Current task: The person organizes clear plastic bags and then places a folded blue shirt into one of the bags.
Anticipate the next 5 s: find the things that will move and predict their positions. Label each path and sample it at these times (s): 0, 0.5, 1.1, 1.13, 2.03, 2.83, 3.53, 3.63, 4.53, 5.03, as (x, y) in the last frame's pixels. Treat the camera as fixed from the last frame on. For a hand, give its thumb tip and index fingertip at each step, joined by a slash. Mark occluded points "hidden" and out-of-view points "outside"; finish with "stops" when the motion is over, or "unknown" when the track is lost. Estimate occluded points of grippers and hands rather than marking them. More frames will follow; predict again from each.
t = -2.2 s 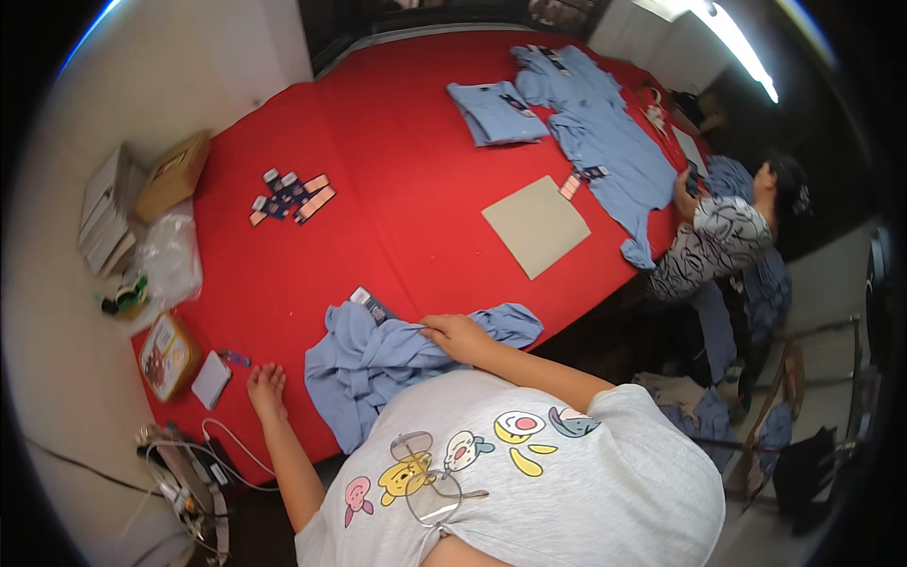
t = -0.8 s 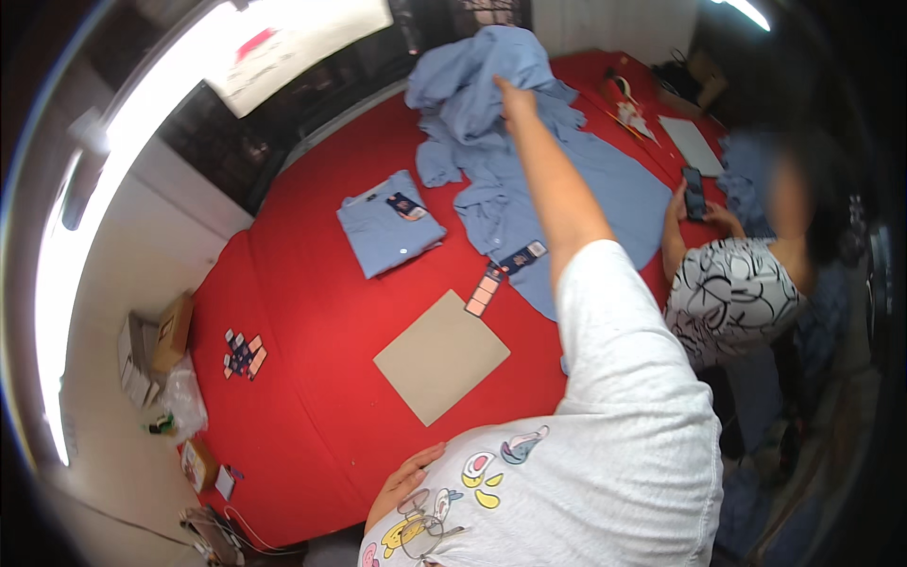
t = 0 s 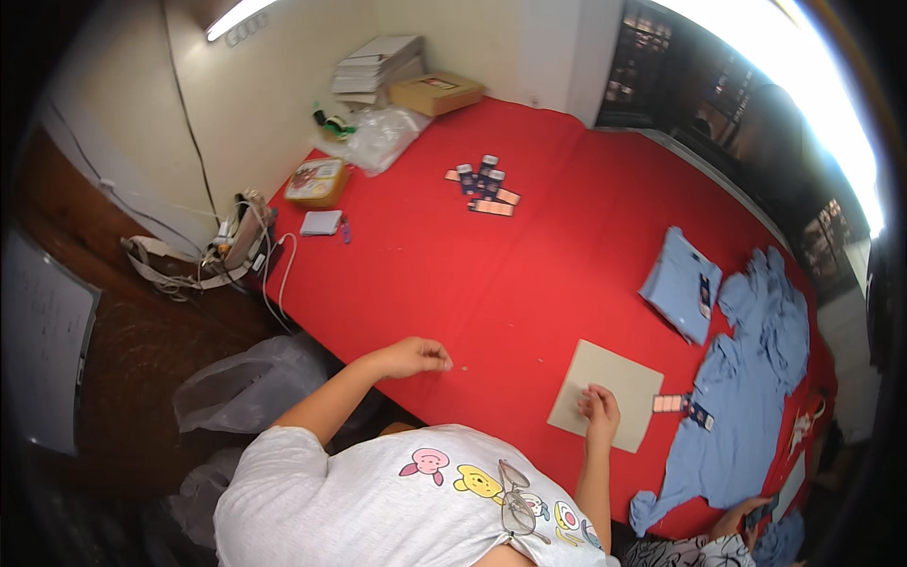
crumpled clear plastic wrapper: hidden hidden hidden hidden (389, 173) (424, 221) (410, 265) (409, 266) (409, 255) (392, 212)
left hand: (447, 365)/(448, 367) (380, 177)/(382, 175) (399, 182)/(400, 181) (399, 183)/(401, 182) (396, 175)/(396, 160) (387, 189)/(396, 168) (390, 251)/(397, 258) (388, 246)/(390, 254) (404, 267)/(416, 248) (385, 208)/(394, 204)
right hand: (594, 392)/(591, 387) (479, 334)/(476, 333) (414, 241)/(415, 242) (406, 229)/(408, 227) (392, 164)/(398, 169) (446, 253)/(443, 260) (466, 276)/(469, 276) (476, 279)/(477, 278) (408, 259)/(410, 235) (405, 217)/(393, 204)

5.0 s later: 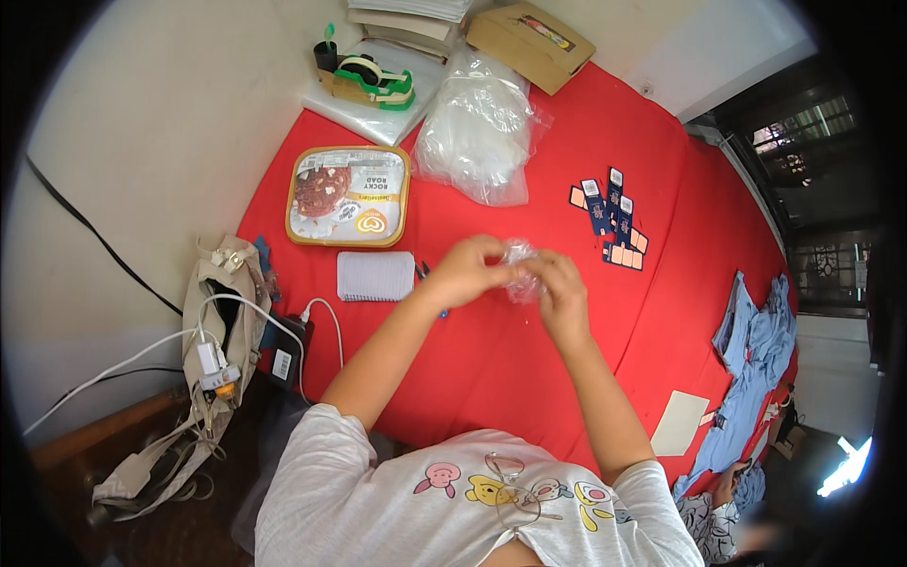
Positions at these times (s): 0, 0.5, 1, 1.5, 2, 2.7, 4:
crumpled clear plastic wrapper: (520, 269) (467, 122) (488, 92) hidden hidden hidden hidden
clear plastic bag: hidden hidden hidden hidden hidden (500, 203) (472, 235)
left hand: (504, 259)/(514, 248) (451, 130)/(451, 96) (489, 148)/(507, 114) (477, 150)/(489, 109) (474, 160)/(483, 111) (484, 156)/(490, 107) (502, 162)/(536, 127)
right hand: (544, 283)/(529, 263) (473, 123)/(464, 102) (472, 97)/(471, 83) (493, 145)/(485, 116) (507, 207)/(508, 194) (508, 228)/(513, 226) (478, 240)/(471, 244)

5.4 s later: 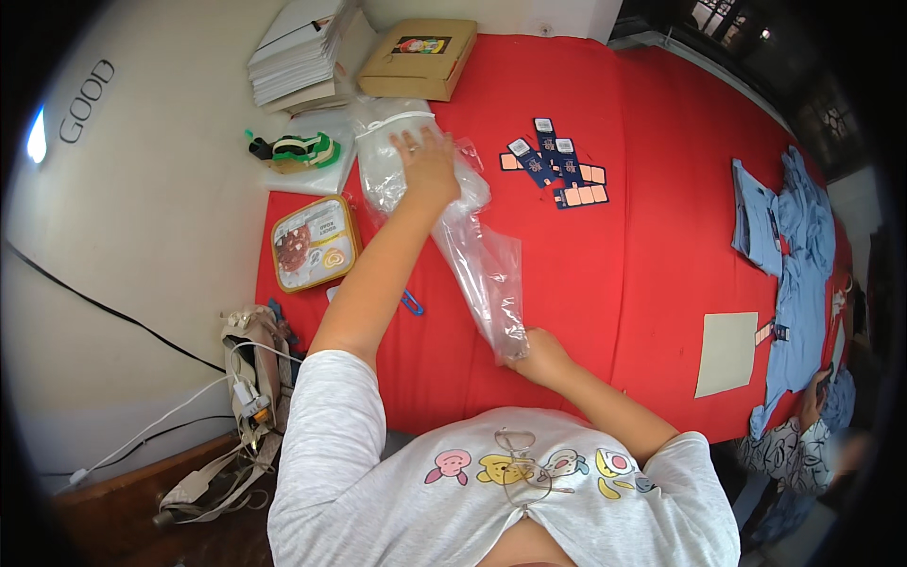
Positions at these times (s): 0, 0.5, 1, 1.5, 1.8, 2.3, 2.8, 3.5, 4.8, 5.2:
bundle of clear plastic bags: (422, 173) (434, 185) (431, 177) (454, 208) (452, 202) (447, 205) (451, 194) (441, 208) (449, 225) (437, 247)
crumpled clear plastic wrapper: hidden hidden hidden (403, 333) (403, 333) (403, 333) (403, 333) (403, 333) (451, 192) (499, 257)
clear plastic bag: (489, 283) (528, 293) (507, 299) (550, 297) (533, 297) (507, 310) (488, 327) (584, 298) (596, 260) (596, 260)
left hand: (455, 194)/(449, 133) (465, 204)/(461, 147) (483, 166)/(482, 141) (461, 194)/(452, 165) (506, 193)/(503, 161) (480, 202)/(487, 184) (487, 174)/(472, 161) (398, 316)/(356, 294) (408, 230)/(410, 211) (383, 182)/(384, 169)
right hand: (502, 361)/(503, 356) (551, 357)/(550, 352) (509, 387)/(516, 383) (602, 359)/(603, 359) (590, 284)/(618, 250) (510, 336)/(511, 331) (520, 384)/(525, 379) (561, 319)/(577, 252) (471, 208)/(482, 186) (474, 235)/(471, 240)

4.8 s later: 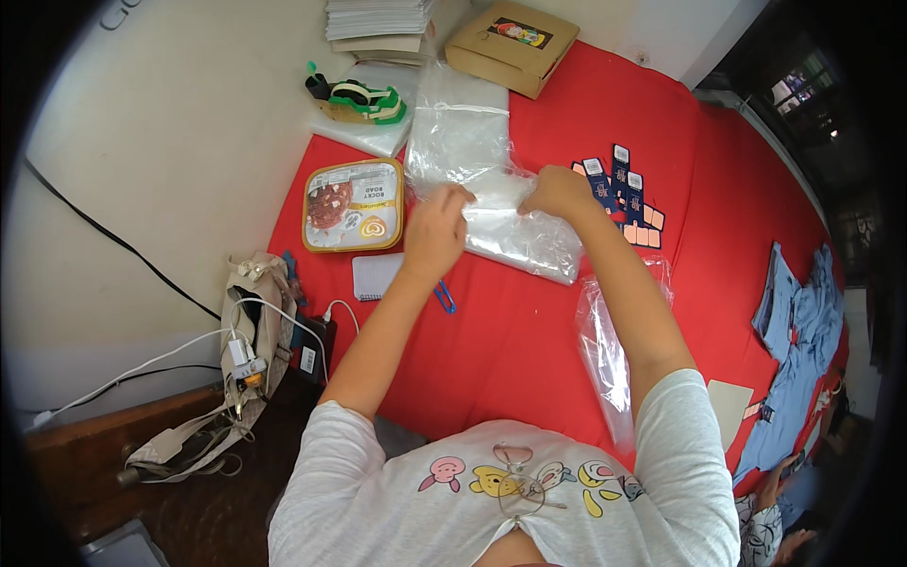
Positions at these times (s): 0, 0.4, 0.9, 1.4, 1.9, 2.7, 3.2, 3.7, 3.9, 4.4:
bundle of clear plastic bags: (507, 227) (489, 245) (473, 216) (469, 149) (450, 111) (451, 129) (461, 131) (456, 137) (466, 126) (477, 131)
crumpled clear plastic wrapper: (513, 191) (541, 270) (514, 219) (530, 152) (484, 197) (468, 164) (482, 95) (487, 116) hidden hidden
clear plastic bag: (612, 333) (612, 333) (612, 333) (612, 333) (612, 333) (612, 333) (612, 333) (612, 333) (612, 333) (674, 376)
left hand: (462, 218)/(470, 200) (452, 161)/(457, 148) (468, 171)/(480, 159) (446, 195)/(450, 169) (421, 151)/(421, 123) (394, 163)/(399, 141) (429, 101)/(433, 91) (449, 188)/(451, 160) (450, 181)/(451, 157) (459, 198)/(446, 148)
right hand: (528, 214)/(543, 194) (522, 241)/(515, 244) (491, 182)/(480, 184) (509, 124)/(502, 129) (522, 189)/(534, 181) (474, 181)/(471, 164) (462, 159)/(455, 143) (473, 100)/(471, 93) (489, 165)/(486, 141) (631, 432)/(648, 414)

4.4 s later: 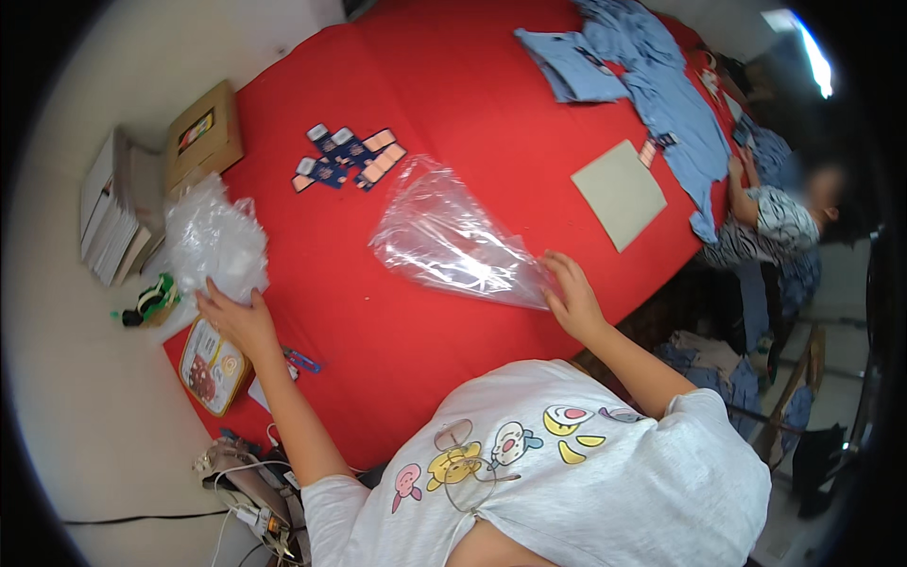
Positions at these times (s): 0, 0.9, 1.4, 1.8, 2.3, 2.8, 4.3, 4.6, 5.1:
clear plastic bag: (453, 241) (427, 253) (486, 235) (615, 180) (584, 221) (565, 238) (550, 251) (545, 247) (541, 221)
clear plastic bag: hidden hidden hidden hidden hidden (599, 227) (458, 331) (465, 328) (480, 327)
beige cardboard sheet: (619, 194) (617, 189) (638, 176) stops
left hand: (253, 291)/(209, 277) (427, 284)/(403, 282) (459, 260)/(448, 236) (602, 219)/(578, 206) (520, 254)/(505, 247) (439, 254)/(440, 256) (375, 325)/(352, 320) (487, 324)/(445, 282) (371, 309)/(380, 317)
right hand: (546, 290)/(541, 264) (605, 243)/(603, 208) (619, 210)/(612, 183) (627, 183)/(608, 166) (602, 193)/(602, 170) (613, 195)/(607, 189) (594, 205)/(594, 190) (597, 241)/(619, 221) (623, 177)/(626, 173)

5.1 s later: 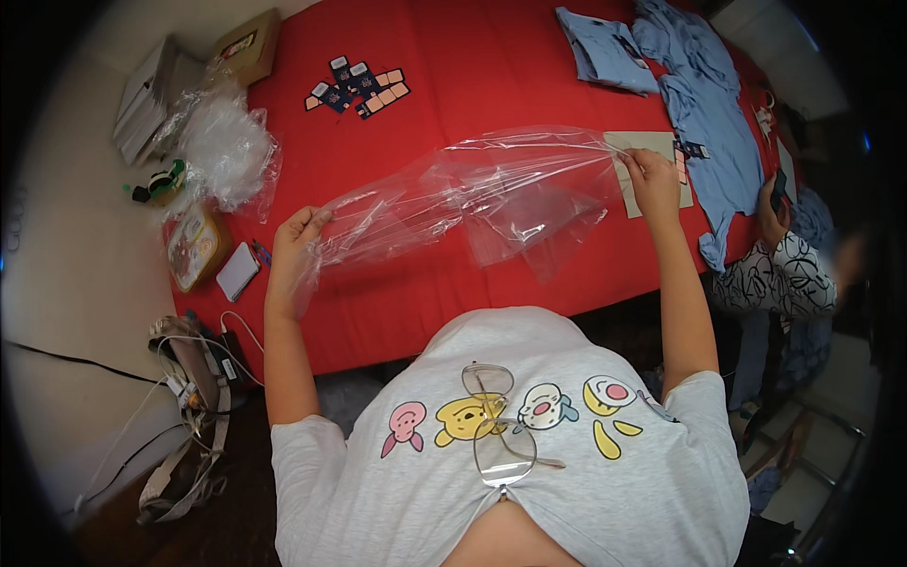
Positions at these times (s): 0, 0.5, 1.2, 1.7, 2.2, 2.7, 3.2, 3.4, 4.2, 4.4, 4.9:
clear plastic bag: (531, 184) (567, 103) (502, 28) (593, 56) (609, 118) (544, 189) (532, 214) (509, 211) (480, 199) (477, 202) (482, 261)
clear plastic bag: (383, 220) (323, 269) (317, 242) (317, 242) (317, 242) (360, 229) (340, 221) stops
clear plastic bag: (527, 227) (548, 207) (460, 119) (442, 170) (341, 210) (337, 202) stops
folded blue shirt: (608, 52) (608, 52) (608, 52) (608, 52) (608, 52) (608, 52) (608, 52) (608, 52) (604, 56) (593, 79) (576, 201)
left hand: (328, 211)/(335, 221) (302, 260)/(306, 266) (384, 189)/(324, 131) (360, 228)/(365, 235) (303, 241)/(301, 242) (381, 211)/(347, 185) (429, 200)/(406, 184) (493, 250)/(488, 211) (505, 245)/(512, 212) (502, 247)/(505, 222) (476, 332)/(492, 306)
right hand: (623, 157)/(628, 155) (641, 61)/(650, 67) (594, 4)/(555, 4) (707, 39)/(698, 30) (623, 156)/(629, 166) (515, 267)/(533, 260) (585, 177)/(591, 174) (548, 172)/(548, 172) (605, 75)/(605, 82) (596, 103)/(598, 106) (582, 237)/(585, 237)

